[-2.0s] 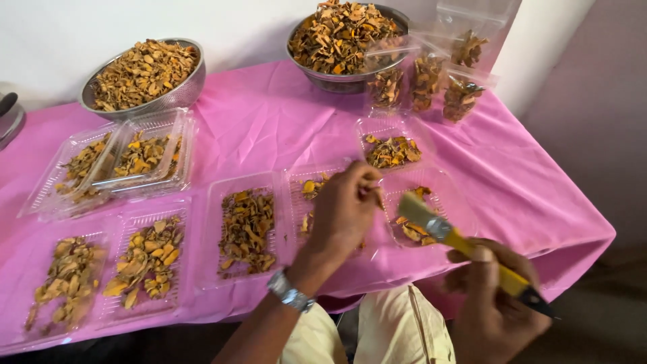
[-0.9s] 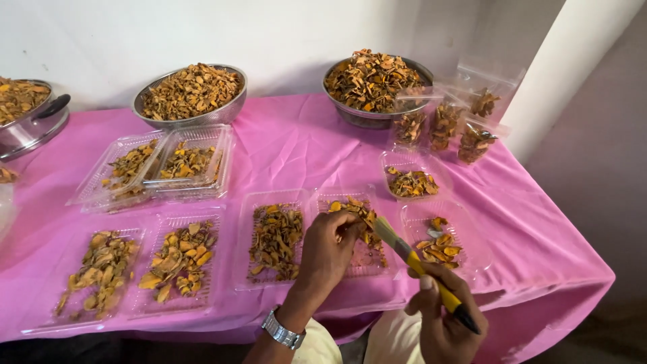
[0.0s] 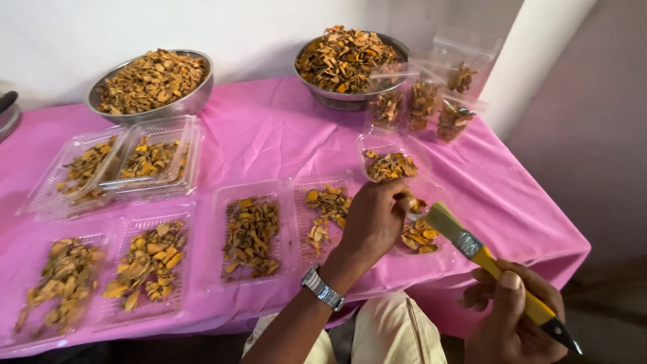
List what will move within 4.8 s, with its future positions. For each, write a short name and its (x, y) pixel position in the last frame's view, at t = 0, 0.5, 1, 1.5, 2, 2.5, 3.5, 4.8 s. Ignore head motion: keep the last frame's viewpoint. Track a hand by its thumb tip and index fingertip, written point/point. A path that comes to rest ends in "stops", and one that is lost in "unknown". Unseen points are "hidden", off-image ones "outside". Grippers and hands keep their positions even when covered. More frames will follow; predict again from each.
yellow-handled paintbrush: (495, 270) (448, 273) (435, 273) (390, 260) (484, 266) (487, 276) (400, 248) (483, 267)
dried turmeric slice: hidden hidden hidden (335, 221) (402, 216) hidden hidden hidden
dried turmeric slice: hidden hidden hidden hidden hidden hidden (341, 222) (405, 207)
left hand: (407, 198)/(407, 207) (304, 237)/(317, 222) (318, 240)/(325, 235) (336, 227)/(334, 223) (398, 216)/(400, 211) (304, 198)/(313, 183) (337, 224)/(342, 213) (398, 200)/(403, 202)
right hand: (515, 278)/(505, 267) (470, 275)/(461, 266) (445, 275)/(440, 267) (399, 266)/(396, 255) (506, 268)/(496, 260) (506, 277)/(496, 272) (410, 249)/(403, 243) (497, 263)/(486, 259)

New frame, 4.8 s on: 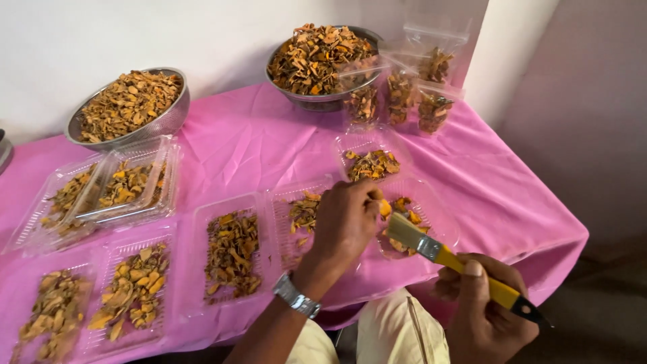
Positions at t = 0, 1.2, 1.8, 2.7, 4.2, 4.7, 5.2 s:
yellow-handled paintbrush: (462, 268) (434, 278) (387, 260) (474, 267) (383, 243) (401, 244) (525, 266)
dried turmeric slice: hidden hidden (312, 213) (379, 216) hidden hidden hidden
dried turmeric slice: hidden hidden hidden hidden (322, 211) (323, 225) hidden
left hand: (377, 201)/(381, 203) (317, 225)/(331, 214) (315, 218)/(316, 217) (382, 218)/(386, 217) (322, 213)/(319, 214) (329, 225)/(328, 219) (372, 201)/(360, 212)
right hand: (476, 264)/(466, 258) (444, 272)/(435, 266) (392, 270)/(388, 256) (496, 269)/(482, 262) (394, 247)/(384, 238) (424, 238)/(403, 239) (550, 268)/(527, 264)

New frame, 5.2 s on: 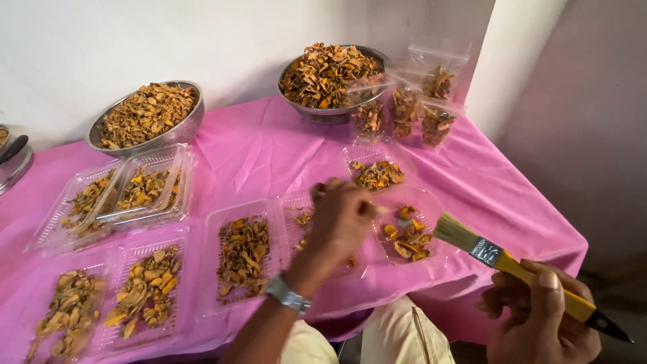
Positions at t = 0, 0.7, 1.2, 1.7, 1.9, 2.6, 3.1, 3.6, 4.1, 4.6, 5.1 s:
yellow-handled paintbrush: (523, 273) (456, 267) (394, 253) (410, 253) (418, 249) (483, 261) (510, 293) (464, 263) (424, 151) (390, 139) (380, 153)
dried turmeric slice: hidden (328, 217) (333, 232) (344, 236) (348, 240) (387, 229) hidden hidden hidden hidden hidden
left hand: (377, 210)/(366, 220) (328, 215)/(329, 214) (333, 231)/(337, 229) (343, 234)/(344, 233) (343, 236)/(349, 234) (382, 228)/(384, 227) (282, 241)/(289, 231) (299, 290)/(292, 267) (292, 246)/(291, 232) (305, 198)/(317, 191) (319, 216)/(326, 196)
right hand: (546, 274)/(524, 271) (470, 267)/(455, 259) (398, 254)/(389, 247) (411, 251)/(404, 247) (421, 247)/(410, 244) (498, 257)/(480, 258) (538, 299)/(521, 288) (488, 265)/(475, 254) (432, 140)/(422, 152) (395, 127)/(386, 141) (384, 141)/(377, 150)

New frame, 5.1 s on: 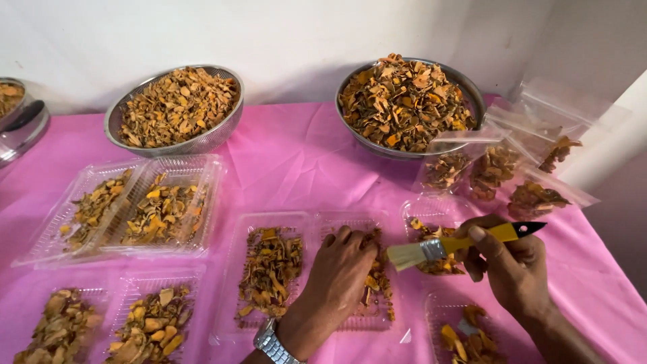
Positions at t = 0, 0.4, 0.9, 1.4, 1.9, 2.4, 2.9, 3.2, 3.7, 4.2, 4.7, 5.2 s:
yellow-handled paintbrush: (464, 244) (450, 225) (454, 252) (446, 238) (456, 245) (462, 235) (453, 252) (450, 247) (447, 252) (464, 239) (463, 229) (453, 257)
dried turmeric slice: hidden (372, 250) (371, 253) (374, 262) (378, 263) (379, 260) (371, 258) (367, 251) (366, 254) stops
left hand: (355, 274)/(368, 253) (364, 261)/(371, 258) (372, 257)/(370, 254) (374, 268)/(372, 262) (376, 268)/(379, 259) (376, 265)/(379, 257) (370, 262)/(375, 251) (363, 259)/(366, 247) (366, 256)/(365, 248) (373, 258)/(370, 248) (371, 256)/(368, 246) (367, 252)/(363, 249)
right hand: (475, 231)/(458, 235) (459, 216)/(446, 220) (453, 250)/(441, 240) (454, 236)/(440, 232) (461, 230)/(450, 235) (467, 232)/(455, 230) (454, 246)/(443, 239) (452, 252)/(441, 241) (449, 253)/(435, 241) (468, 228)/(455, 235) (472, 221)/(454, 230) (449, 254)/(440, 247)

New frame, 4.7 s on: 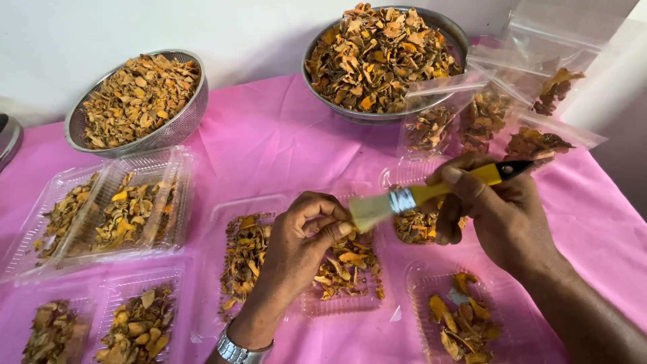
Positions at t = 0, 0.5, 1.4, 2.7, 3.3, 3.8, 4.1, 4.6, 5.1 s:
yellow-handled paintbrush: (440, 190) (430, 223) (422, 214) (427, 207) (476, 168) (466, 184) (429, 219) (436, 204) (438, 203)
dried turmeric slice: (352, 231) (350, 230) (342, 226) (344, 232) (424, 274) hidden hidden hidden hidden
left hand: (349, 231)/(345, 221) (345, 228)/(341, 224) (337, 222)/(338, 218) (346, 238)/(347, 224) (412, 269)/(435, 266) (324, 256)/(347, 243) (343, 235)/(354, 232) (347, 235)/(345, 225) (346, 220)/(348, 218)
right hand: (448, 179)/(432, 193) (423, 220)/(416, 213) (424, 207)/(408, 210) (433, 199)/(419, 203) (481, 152)/(464, 166) (465, 174)/(456, 177) (431, 217)/(421, 210) (433, 202)/(427, 202) (438, 193)/(432, 194)

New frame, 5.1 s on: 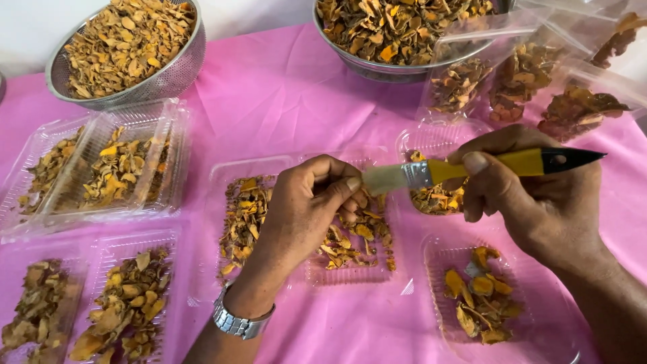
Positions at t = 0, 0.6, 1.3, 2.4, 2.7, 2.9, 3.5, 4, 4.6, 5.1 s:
yellow-handled paintbrush: (471, 169) (456, 196) (472, 155) (485, 150) (473, 172) (442, 188) (457, 181) (446, 179) (490, 147) (486, 149)
dried turmeric slice: (363, 185) (355, 185) (364, 184) (447, 295) stops
dried turmeric slice: hidden hidden hidden hidden hidden (348, 195) (345, 193) (341, 177) (393, 226) (470, 306)
left hand: (359, 187)/(361, 185) (351, 173)/(350, 182) (360, 192)/(359, 186) (358, 235)/(363, 225) (352, 212)/(362, 214) (349, 201)/(356, 194) (347, 192)/(356, 183) (341, 178)/(344, 181) (395, 223)/(397, 226) (366, 222)/(367, 215)
right hand: (473, 157)/(463, 159) (456, 191)/(443, 186) (468, 143)/(462, 143) (479, 135)/(471, 142) (474, 160)/(463, 166) (444, 184)/(433, 177) (456, 173)/(445, 169) (446, 178)/(433, 171) (484, 138)/(475, 140) (482, 133)/(473, 138)

